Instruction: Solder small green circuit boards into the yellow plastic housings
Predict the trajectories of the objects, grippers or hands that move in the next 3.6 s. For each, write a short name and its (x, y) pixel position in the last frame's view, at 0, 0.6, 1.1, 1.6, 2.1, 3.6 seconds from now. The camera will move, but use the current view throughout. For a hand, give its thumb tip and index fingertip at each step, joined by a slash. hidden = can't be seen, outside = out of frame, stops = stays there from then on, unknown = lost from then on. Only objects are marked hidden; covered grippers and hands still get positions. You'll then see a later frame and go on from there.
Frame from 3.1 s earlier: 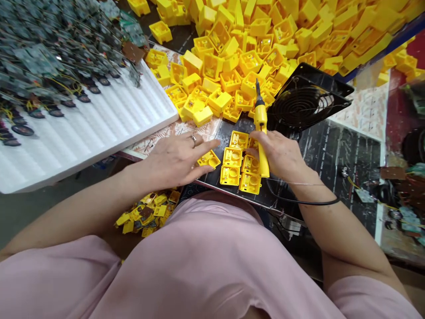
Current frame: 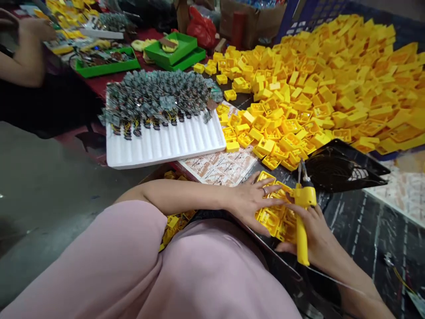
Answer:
yellow soldering iron: (303, 208) (303, 214) (302, 221) (315, 237) (299, 243) (345, 251)
small green and brown wired circuit board: hidden (203, 89) (261, 208) (273, 217) (261, 228) hidden
left hand: (266, 233)/(283, 200) (206, 86)/(205, 89) (282, 205)/(278, 214) (285, 212)/(285, 210) (284, 218)/(277, 216) (269, 222)/(260, 219)

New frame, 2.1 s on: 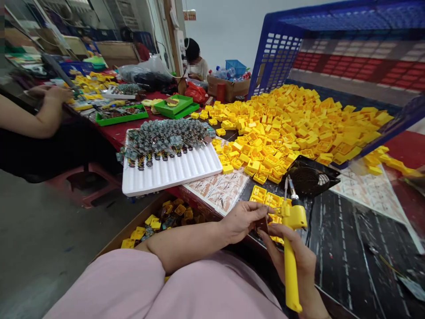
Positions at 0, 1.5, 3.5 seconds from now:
yellow soldering iron: (291, 229) (321, 226) (310, 256)
left hand: (273, 205)/(273, 216) (266, 219)/(260, 219) (245, 208)/(242, 211)
right hand: (266, 231)/(272, 228) (291, 235)/(293, 225) (288, 249)/(297, 252)

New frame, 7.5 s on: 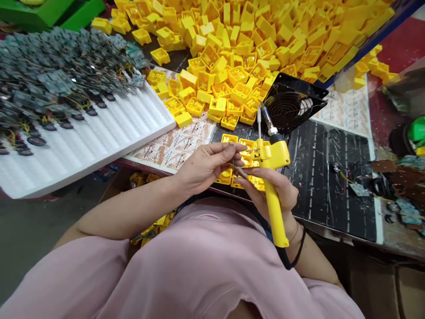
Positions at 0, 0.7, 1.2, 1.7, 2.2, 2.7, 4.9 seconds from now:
yellow soldering iron: (269, 168) (271, 167) (281, 178) (290, 188) (273, 184) (280, 183) hidden
small green and brown wired circuit board: (238, 168) (222, 185) hidden hidden hidden hidden (202, 157)
small green wired circuit board: (137, 80) (137, 80) (137, 80) (137, 80) (137, 80) (137, 80) (127, 43)
left hand: (249, 153)/(243, 155) (242, 180)/(229, 174) (214, 158)/(213, 161) (214, 157)/(214, 158) (216, 151)/(214, 152) (216, 151)/(214, 153) (133, 23)/(130, 42)
right hand: (240, 180)/(252, 174) (239, 172)/(250, 162) unknown

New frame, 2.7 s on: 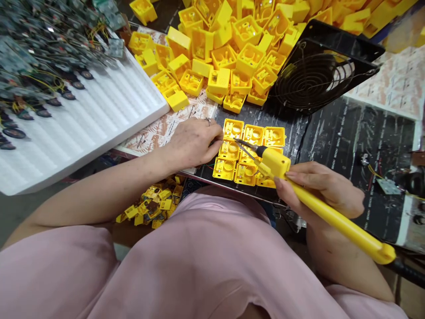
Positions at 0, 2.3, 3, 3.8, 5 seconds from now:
yellow soldering iron: (294, 185) hidden (352, 160) (347, 170) (308, 171)
small green wired circuit board: (116, 48) outside (276, 164) (289, 172) (253, 181)
left hand: (218, 139)/(216, 141) outside (257, 159)/(259, 161) (244, 153)/(249, 144) (252, 170)/(251, 172)

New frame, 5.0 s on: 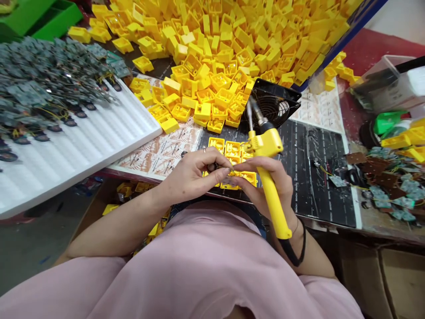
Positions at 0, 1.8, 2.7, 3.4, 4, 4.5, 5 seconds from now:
yellow soldering iron: (265, 165) (320, 167) (259, 163) (259, 165) stops
left hand: (230, 170)/(230, 173) (204, 146)/(206, 148) (204, 141)/(204, 144) (207, 145)/(206, 149) (208, 145)/(205, 149) (208, 145)/(206, 149) (210, 142)/(208, 147)
right hand: (231, 179)/(245, 164) (322, 182)/(330, 145) (244, 162)/(253, 161) unknown

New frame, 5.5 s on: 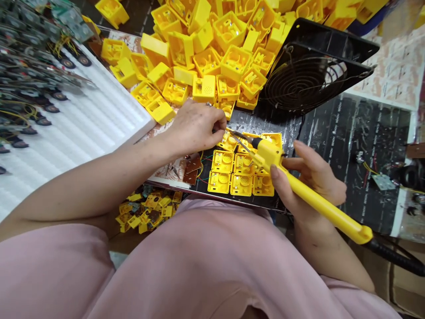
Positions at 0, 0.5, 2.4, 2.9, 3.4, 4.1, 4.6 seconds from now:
yellow soldering iron: (287, 177) (276, 178) (325, 190) (322, 188) (352, 215) (335, 190) (301, 207)
small green wired circuit board: hidden hidden hidden hidden (84, 81) (276, 184) (265, 205)
brown-backed circuit board: hidden hidden hidden (66, 104) (60, 114) (41, 146) (41, 146)
right hand: (266, 170)/(288, 148) (259, 167)/(269, 175) (299, 180)/(340, 167) (303, 177)/(339, 165) (316, 219)/(350, 178) (281, 186)/(299, 200) (259, 204)/(274, 210)

